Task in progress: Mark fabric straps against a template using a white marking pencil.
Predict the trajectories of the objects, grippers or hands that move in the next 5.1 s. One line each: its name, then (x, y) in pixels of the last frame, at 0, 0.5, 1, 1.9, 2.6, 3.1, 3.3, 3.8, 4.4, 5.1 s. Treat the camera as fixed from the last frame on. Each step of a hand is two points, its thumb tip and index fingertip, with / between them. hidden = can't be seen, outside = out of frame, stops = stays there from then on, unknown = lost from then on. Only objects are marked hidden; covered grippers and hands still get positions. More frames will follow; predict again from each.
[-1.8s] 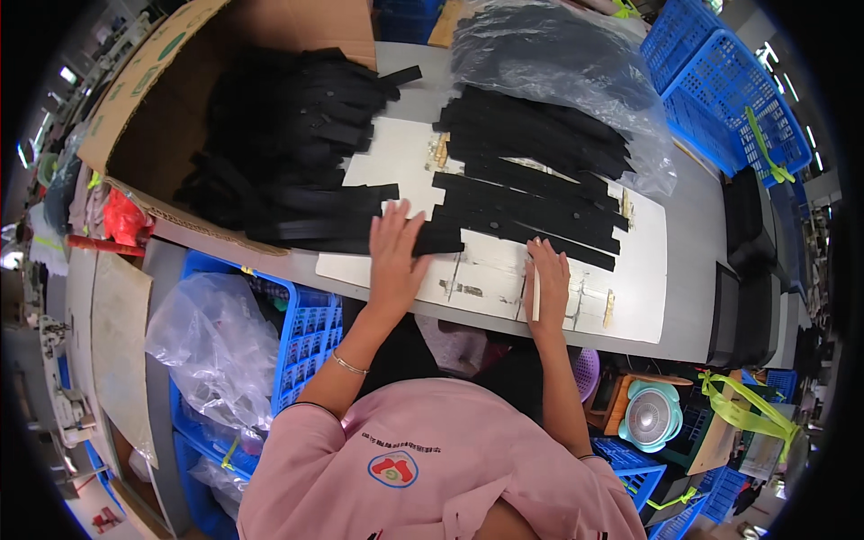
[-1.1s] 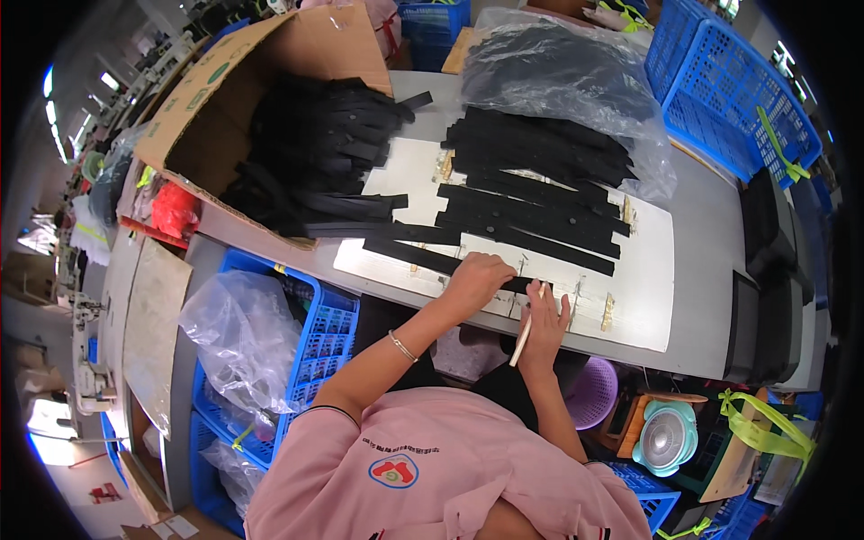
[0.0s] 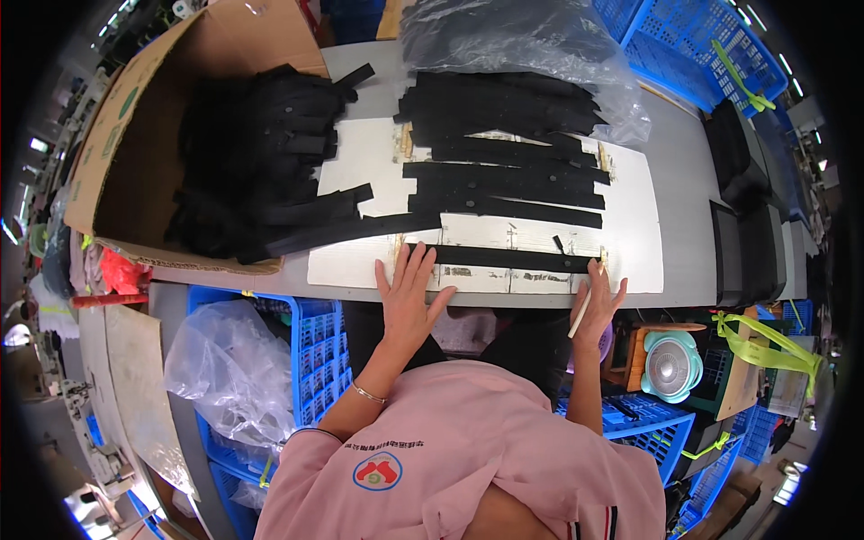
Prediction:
white marking pencil: (583, 308) (542, 263) (488, 247) (480, 253) (550, 253) (548, 255) (544, 255) (596, 262) (604, 261) (597, 263)
left hand: (451, 289)/(433, 253) (452, 288)/(431, 251) (456, 291)/(434, 251) (455, 290)/(434, 252) (461, 291)/(438, 251) (505, 300)/(498, 264) (503, 299)/(498, 264) (499, 299)/(496, 265) (552, 280)/(556, 263) (555, 275)/(559, 261)
right hand: (586, 282)/(593, 264) (511, 247)/(499, 241) (456, 244)/(452, 245) (450, 253)/(449, 257) (525, 244)/(517, 250) (522, 247)/(516, 253) (518, 251)/(513, 260) (567, 254)/(553, 265) (583, 250)/(572, 256) (577, 251)/(568, 257)

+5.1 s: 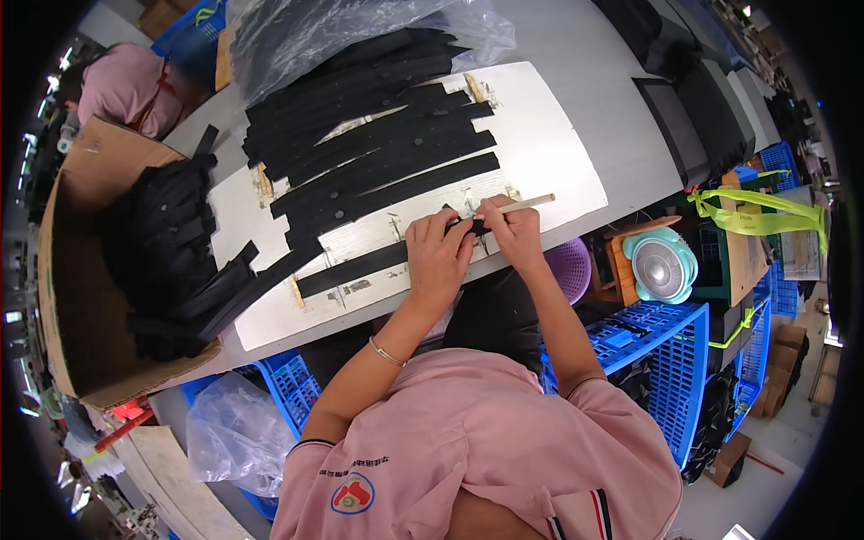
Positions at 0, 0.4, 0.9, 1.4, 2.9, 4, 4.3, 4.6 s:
white marking pencil: (514, 207) (507, 209) (544, 207) (536, 201) (530, 253) (381, 245) (378, 250) (417, 239)
black fabric strap: (404, 252) (402, 252) (407, 218) (389, 185) stops
black fabric strap: (257, 288) (257, 288) (257, 288) (253, 289) (395, 253) stops
left hand: (471, 239)/(468, 224) (469, 237)/(465, 222) (467, 228)/(458, 194) (329, 251)/(313, 231) (353, 297)/(326, 272) unknown
right hand: (484, 203)/(480, 213) (479, 211)/(481, 222) (511, 200)/(501, 216) (505, 197)/(497, 211) (511, 228)/(512, 207) (353, 257)/(354, 262) (352, 266)/(355, 269) (386, 250)/(385, 255)

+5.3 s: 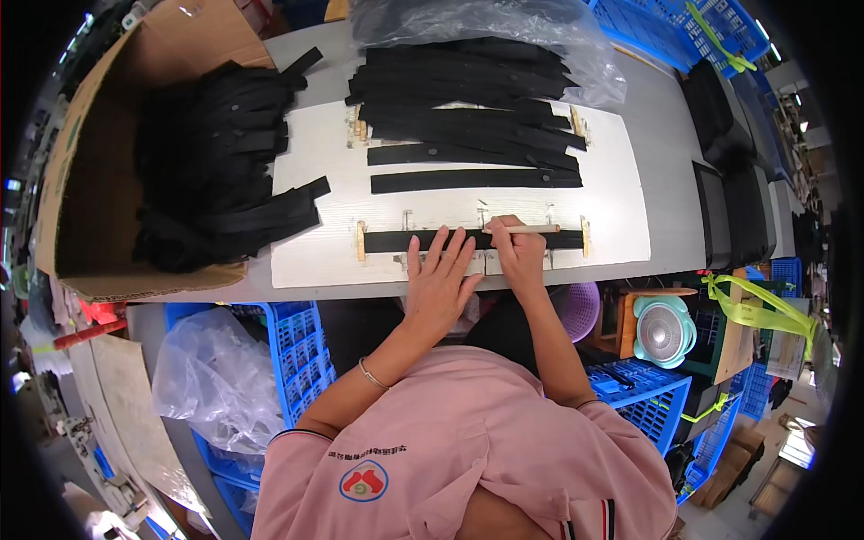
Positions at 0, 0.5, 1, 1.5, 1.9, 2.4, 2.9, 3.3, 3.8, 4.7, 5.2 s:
white marking pencil: (521, 229) (519, 231) (589, 227) (571, 228) (577, 230) (586, 231) (599, 230) (592, 221) (588, 221) (499, 276) (546, 283)
black fabric strap: (474, 240) (472, 240) (470, 239) (467, 241) (468, 241) (474, 238) (478, 183) stops
black fabric strap: hidden hidden hidden hidden hidden hidden hidden (243, 225) (250, 231) (396, 233) (462, 236)
right hand: (495, 222)/(490, 227) (491, 229)/(489, 239) (567, 219)/(555, 229) (555, 220)/(548, 227) (555, 227)/(550, 236) (561, 228)/(553, 242) (574, 219)/(563, 228) (569, 211)/(558, 222) (564, 213)/(555, 221) (491, 256)/(503, 231) (541, 267)/(561, 244)

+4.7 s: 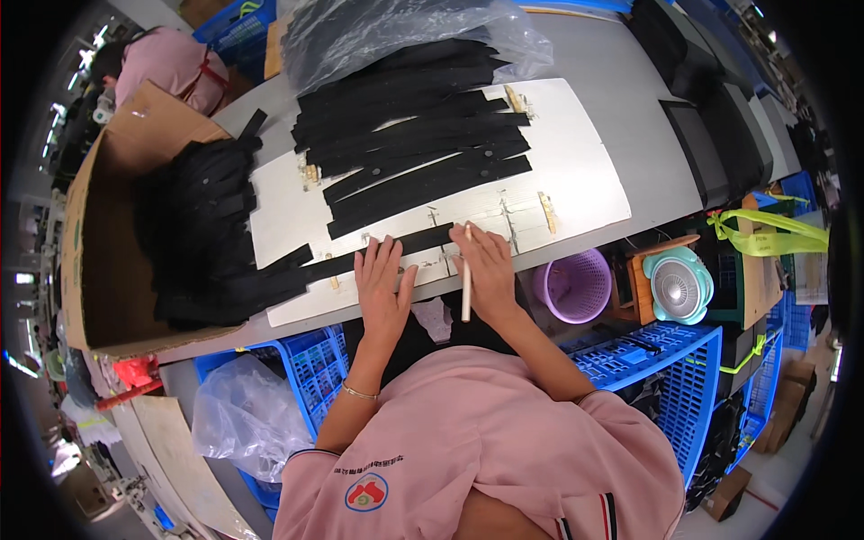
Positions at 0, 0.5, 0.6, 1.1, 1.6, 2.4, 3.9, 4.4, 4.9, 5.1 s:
white marking pencil: (467, 274) (524, 270) (529, 266) (536, 266) (550, 214) (544, 213) (483, 221) stops
black fabric strap: (362, 258) (428, 244) (434, 245) (437, 243) (433, 245) (431, 246) hidden (432, 245) stops
left hand: (412, 270)/(396, 243) (490, 272)/(486, 232) (497, 271)/(493, 232) (486, 276)/(477, 236) stops
right hand: (456, 257)/(459, 230) (517, 254)/(528, 227) (523, 252)/(534, 224) (528, 249)/(536, 222) (523, 210)/(516, 213) (520, 216)/(517, 226) (455, 223)/(456, 230) (452, 233)/(457, 244) (457, 226)/(455, 237) (458, 226)/(456, 237)

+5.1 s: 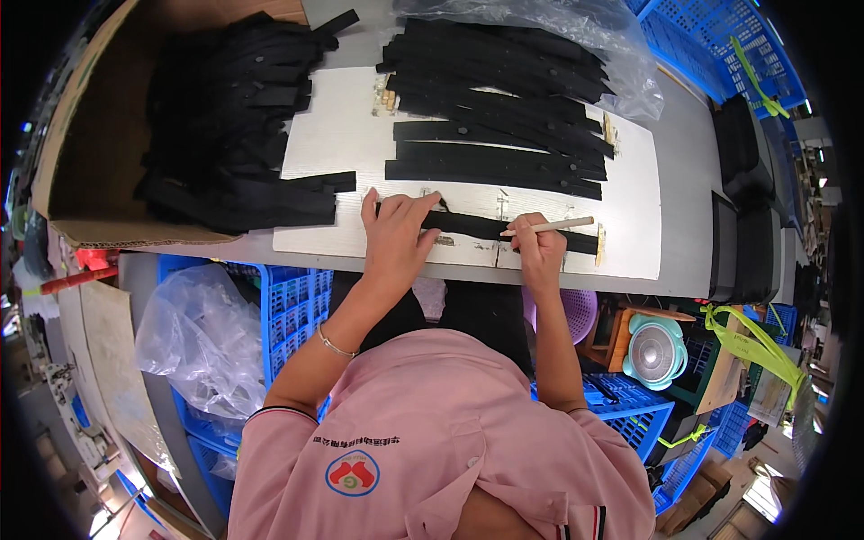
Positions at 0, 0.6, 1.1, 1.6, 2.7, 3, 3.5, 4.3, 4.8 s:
white marking pencil: (547, 227) (556, 226) (476, 204) (464, 205) (499, 265) (520, 206) (513, 289) (568, 290) (595, 288)
black fabric strap: (489, 228) (493, 231) (496, 231) (497, 230) (492, 218) (493, 175) (492, 188) stops
black fabric strap: hidden hidden hidden hidden (256, 219) (256, 216) (385, 231) (487, 229) (491, 230)
left hand: (433, 233)/(435, 200) (426, 264)/(411, 221) (431, 263)/(415, 220) (434, 264)/(418, 222) (315, 225)/(309, 188) (297, 208)/(300, 189) (454, 233)/(462, 217) (503, 273)/(517, 239) (503, 272)/(515, 239)
right hand: (518, 220)/(509, 229) (528, 219)/(517, 226) (442, 202)/(439, 210) (433, 202)/(436, 212) (486, 239)/(483, 215) (500, 183)/(500, 166) (504, 250)/(508, 227) (563, 269)/(582, 244) (587, 257)/(593, 239)

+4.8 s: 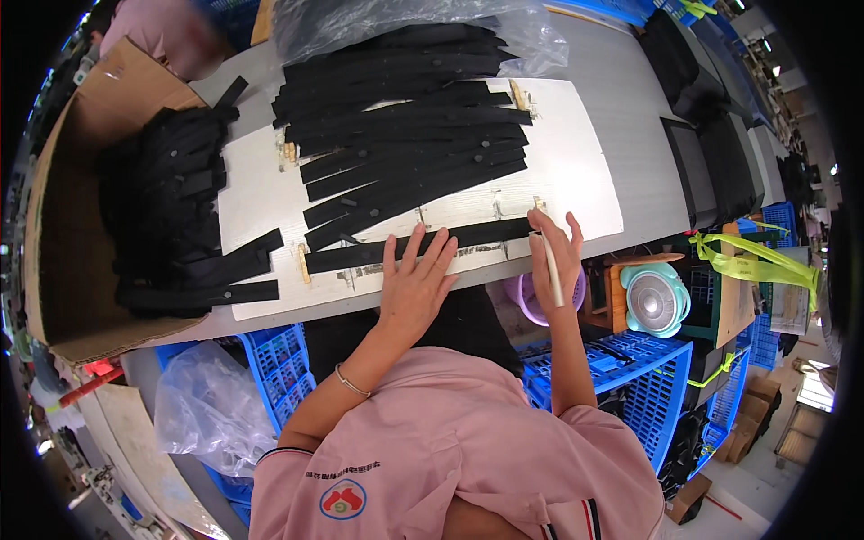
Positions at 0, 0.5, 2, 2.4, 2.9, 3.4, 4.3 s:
white marking pencil: (551, 265) (542, 221) (482, 218) (472, 221) (469, 228) (478, 224) (482, 219)
left hand: (452, 277)/(453, 242) (452, 279)/(450, 242) (434, 283)/(422, 245) unknown
right hand: (534, 235)/(533, 215) (516, 213)/(511, 219) (448, 216)/(443, 228) (440, 220)/(441, 228) (437, 231)/(440, 243) (445, 225)/(444, 243) (449, 219)/(442, 232)

